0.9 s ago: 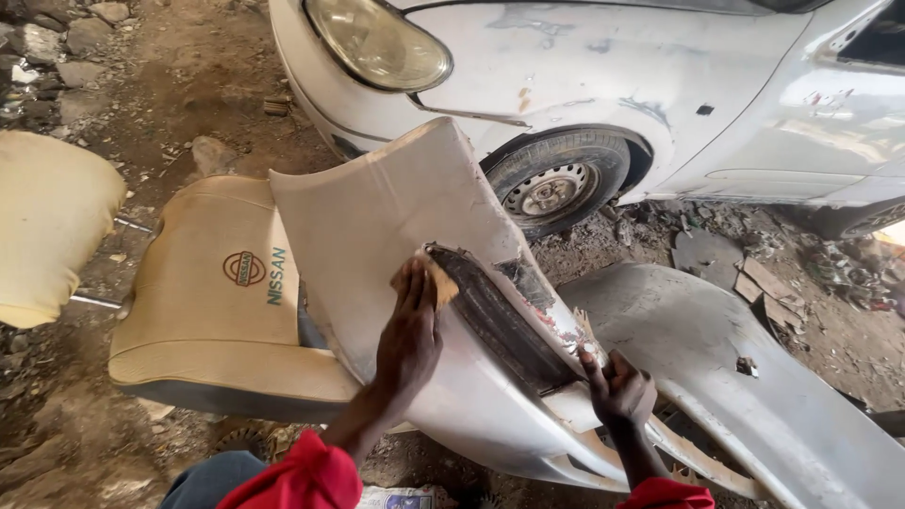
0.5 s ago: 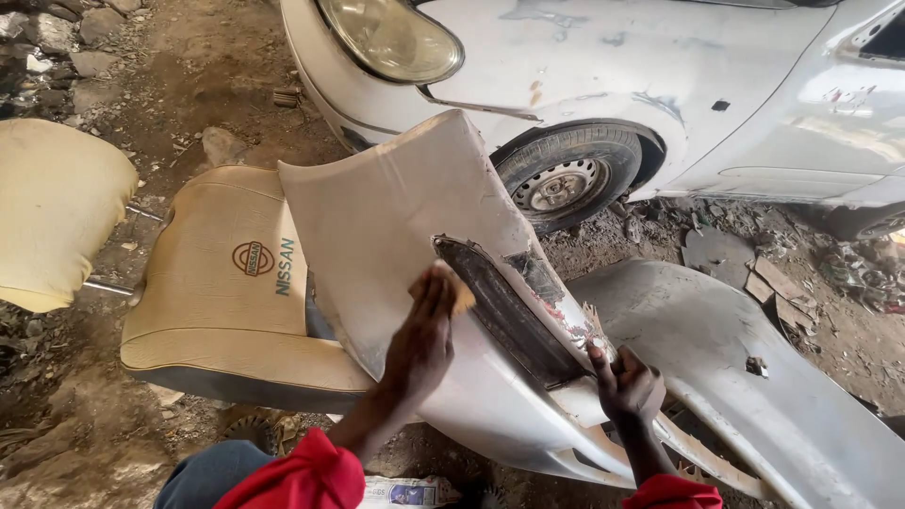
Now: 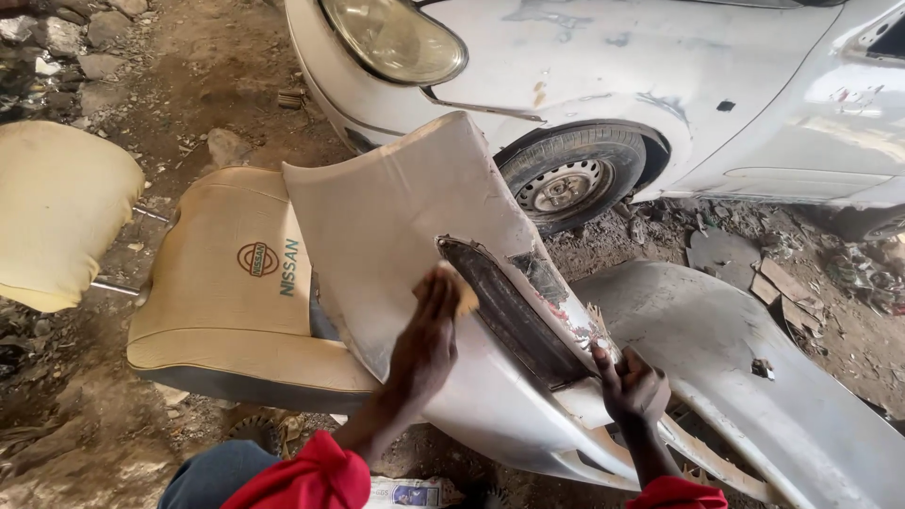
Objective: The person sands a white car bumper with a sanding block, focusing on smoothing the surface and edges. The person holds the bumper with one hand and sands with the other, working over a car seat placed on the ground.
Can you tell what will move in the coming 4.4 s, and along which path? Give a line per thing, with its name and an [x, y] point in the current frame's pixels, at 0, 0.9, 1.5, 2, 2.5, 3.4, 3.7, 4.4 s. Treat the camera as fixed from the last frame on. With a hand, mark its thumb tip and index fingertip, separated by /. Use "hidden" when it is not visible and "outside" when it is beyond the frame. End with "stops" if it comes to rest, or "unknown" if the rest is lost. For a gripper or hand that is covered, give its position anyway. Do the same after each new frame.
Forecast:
tan sanding block: [452, 293] [452, 300] [440, 267] [442, 282] [453, 298] [462, 323] [437, 280] [443, 301]
left hand: [440, 321]/[452, 276] [438, 330]/[451, 282] [437, 294]/[441, 257] [423, 312]/[438, 266] [434, 331]/[451, 283] [445, 363]/[458, 308] [431, 315]/[437, 273] [432, 343]/[441, 298]

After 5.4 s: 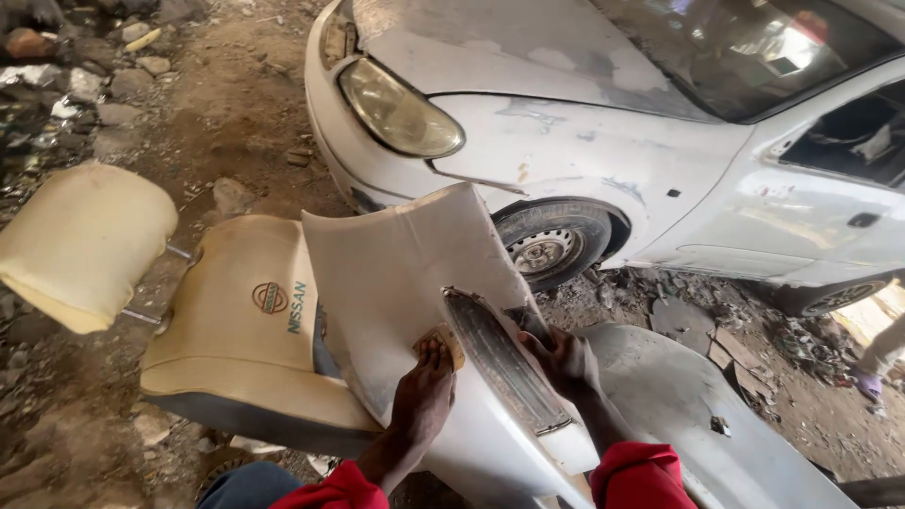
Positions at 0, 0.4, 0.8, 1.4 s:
tan sanding block: [444, 346] [427, 349] [408, 349] [405, 357]
left hand: [447, 377]/[445, 344] [424, 375]/[430, 343] [412, 399]/[413, 356] [410, 400]/[413, 361]
right hand: [521, 336]/[545, 353] [525, 327]/[563, 350] [523, 324]/[549, 352] [523, 329]/[550, 354]

